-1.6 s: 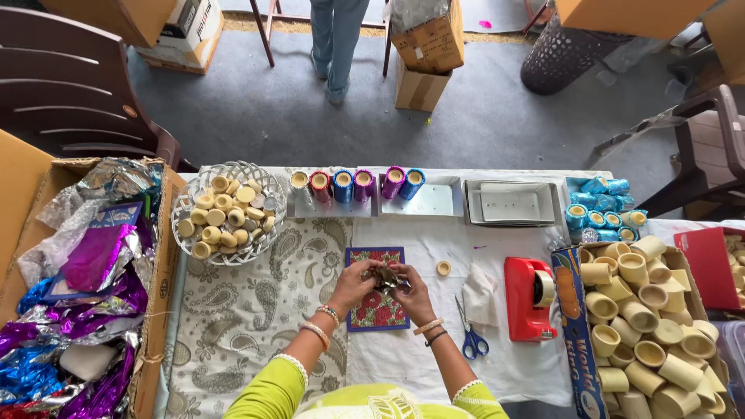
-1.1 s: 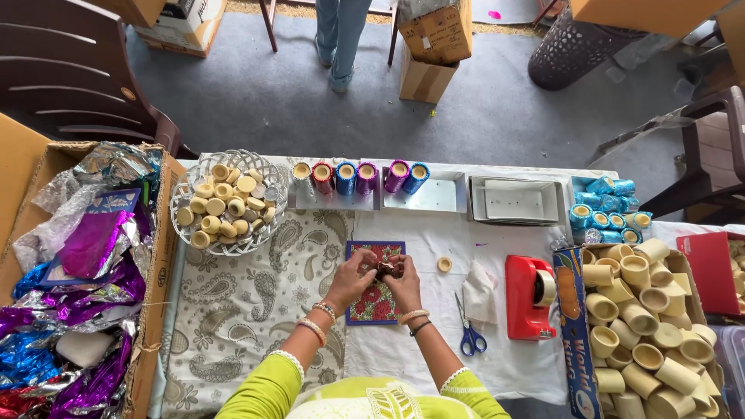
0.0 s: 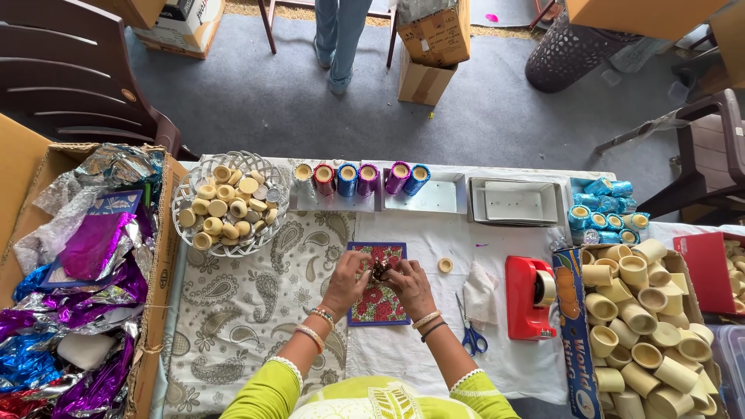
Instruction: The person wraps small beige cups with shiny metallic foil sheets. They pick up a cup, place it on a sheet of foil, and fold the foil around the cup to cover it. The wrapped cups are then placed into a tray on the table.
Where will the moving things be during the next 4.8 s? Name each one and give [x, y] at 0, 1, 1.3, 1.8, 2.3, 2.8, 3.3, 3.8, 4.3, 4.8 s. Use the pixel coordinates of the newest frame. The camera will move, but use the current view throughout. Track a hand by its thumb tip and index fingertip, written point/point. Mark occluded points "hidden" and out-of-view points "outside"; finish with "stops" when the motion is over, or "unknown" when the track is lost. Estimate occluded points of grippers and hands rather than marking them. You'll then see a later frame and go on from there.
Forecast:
left hand: [368, 274]/[369, 258] [378, 265]/[377, 258] [377, 260]/[379, 257] [381, 263]/[380, 254] [370, 275]/[374, 267] [375, 279]/[376, 271] [375, 280]/[375, 270] [373, 265]/[375, 260] [370, 267]/[371, 256] [369, 281]/[375, 269]
right hand: [387, 284]/[386, 276] [386, 283]/[384, 277] [384, 283]/[381, 273] [393, 276]/[389, 268] [392, 278]/[387, 269] [390, 279]/[386, 271] [385, 263]/[383, 254] [384, 266]/[385, 260] [384, 262]/[386, 255] [388, 279]/[386, 272]

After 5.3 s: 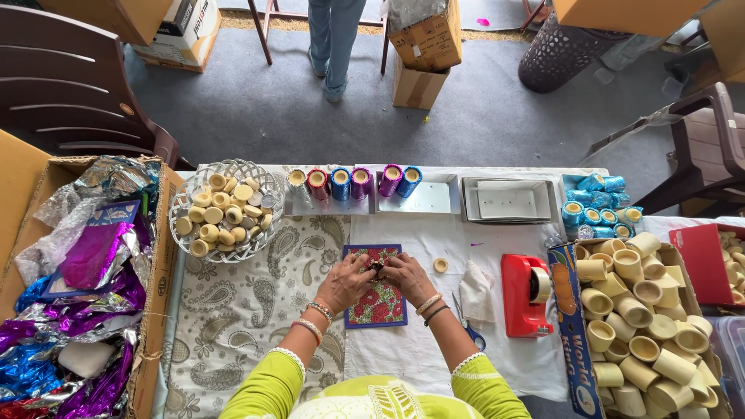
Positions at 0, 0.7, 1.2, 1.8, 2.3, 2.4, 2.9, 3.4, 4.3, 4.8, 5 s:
small round beige lid: [440, 265] [440, 265] [440, 265] [440, 265] [440, 265] [440, 265] [440, 265] [440, 265] [440, 260] [379, 268] [378, 266]
left hand: [368, 286]/[372, 270] [367, 285]/[371, 277] [374, 263]/[370, 265] [371, 266]/[373, 262] [374, 280]/[377, 269] [370, 279]/[377, 271] [372, 281]/[375, 271] [371, 282]/[374, 271] [368, 287]/[375, 271] stops
right hand: [385, 281]/[382, 275] [383, 284]/[382, 276] [385, 263]/[384, 260] [383, 264]/[380, 258] [390, 281]/[386, 272] [390, 280]/[385, 273] [386, 277]/[384, 273] [385, 277]/[385, 272] [432, 264]/[433, 252] [380, 276]/[374, 259] [379, 274]/[374, 257]

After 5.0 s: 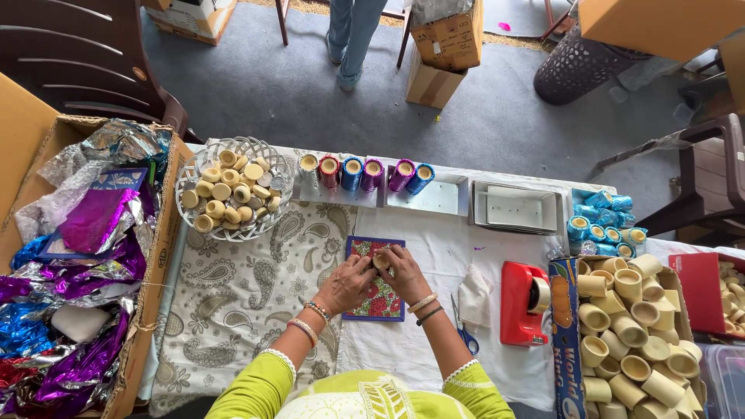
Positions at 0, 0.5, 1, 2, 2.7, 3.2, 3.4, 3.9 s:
brown foil-wrapped cup: [377, 267] [378, 270] [379, 269] [380, 268] [381, 267] [449, 191] [448, 179] [443, 179]
small round beige lid: [381, 261] [380, 267] [380, 266] [380, 263] [380, 264] [454, 191] [450, 176] [447, 175]
left hand: [367, 284]/[376, 269] [368, 278]/[371, 263] [367, 280]/[373, 264] [364, 282]/[378, 265] [345, 306]/[344, 274] [343, 310]/[342, 279] stops
right hand: [380, 270]/[377, 251] [379, 277]/[378, 257] [380, 274]/[381, 263] [387, 276]/[383, 271] [367, 278]/[377, 253] [436, 205]/[449, 186] [436, 193]/[446, 173] [432, 195]/[446, 170]

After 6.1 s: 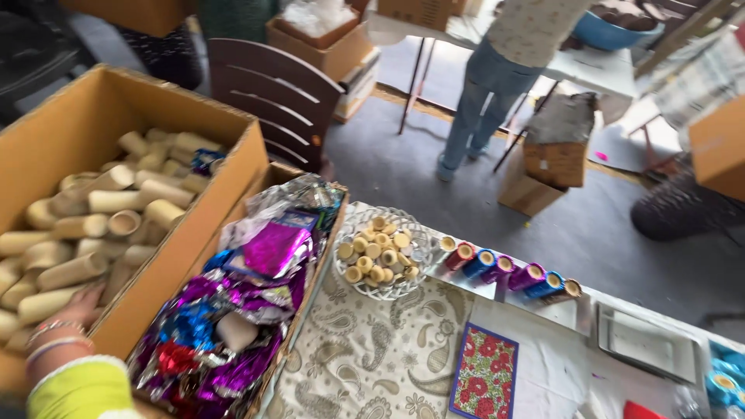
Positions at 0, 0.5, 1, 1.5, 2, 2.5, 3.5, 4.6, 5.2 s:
plain beige cup: [49, 305] [193, 319] [332, 332] [467, 345] [464, 351] [474, 347] [504, 358] [507, 360] [495, 378]
white wiping cloth: [605, 410] [605, 410] [596, 416] [616, 385] [567, 384] [614, 362] outside [588, 399] [587, 393]

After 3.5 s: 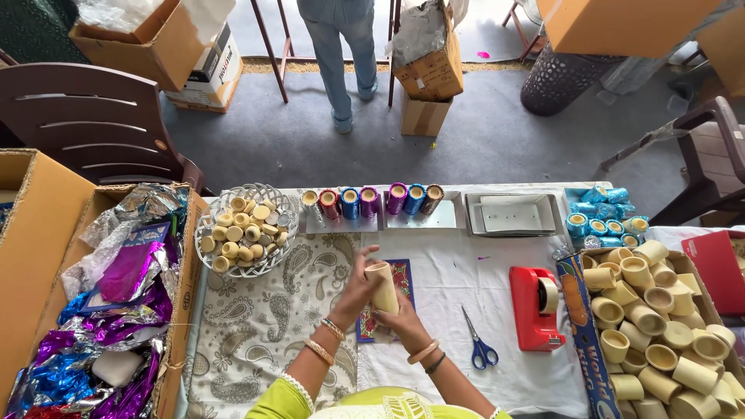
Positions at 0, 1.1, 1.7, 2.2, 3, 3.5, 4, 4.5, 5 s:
plain beige cup: [382, 287] [381, 289] [386, 308] [381, 296] [377, 300] [387, 301] [387, 300] [409, 300] [430, 283]
white wiping cloth: [390, 326] [404, 297] [393, 293] [413, 304] [424, 304] [413, 285] [409, 284] [423, 340] [489, 326]
left hand: [381, 275]/[381, 257] [373, 290]/[381, 275] [388, 326]/[389, 307] [381, 303]/[381, 283] [393, 290]/[387, 275] [372, 270]/[389, 270] [376, 269]/[382, 276] [426, 305]/[408, 280] [439, 299]/[436, 270]
right hand: [376, 313]/[377, 288] [400, 291]/[392, 289] [395, 307]/[388, 290] [410, 302]/[404, 300] [420, 299]/[413, 290] [399, 288]/[393, 273] [392, 292]/[390, 281] [409, 313]/[401, 321] [496, 328]/[491, 325]

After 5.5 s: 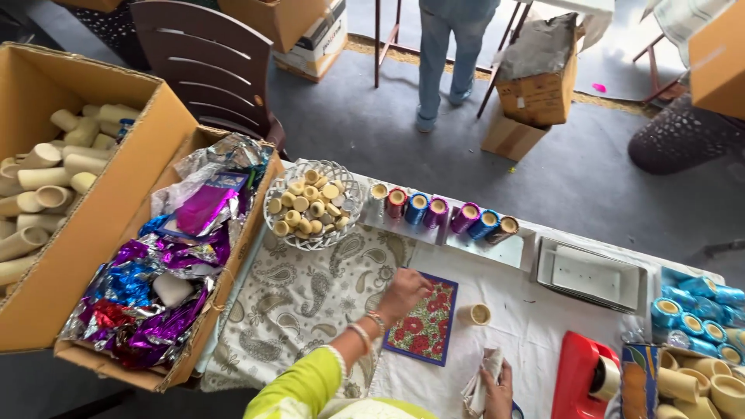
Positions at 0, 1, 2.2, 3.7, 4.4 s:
white wiping cloth: [483, 379] [465, 369] [404, 321] [416, 327] [481, 378]
small round beige lid: hidden [279, 220] [397, 294] [420, 300] [444, 340]
left hand: [426, 293]/[427, 285] [284, 220]/[282, 213] [399, 295]/[397, 295] [422, 300]/[424, 298] [448, 335]/[446, 328]
right hand: [483, 370]/[497, 355] [456, 374]/[463, 351] [403, 312]/[407, 300] [422, 312]/[419, 300] [494, 359]/[488, 362]

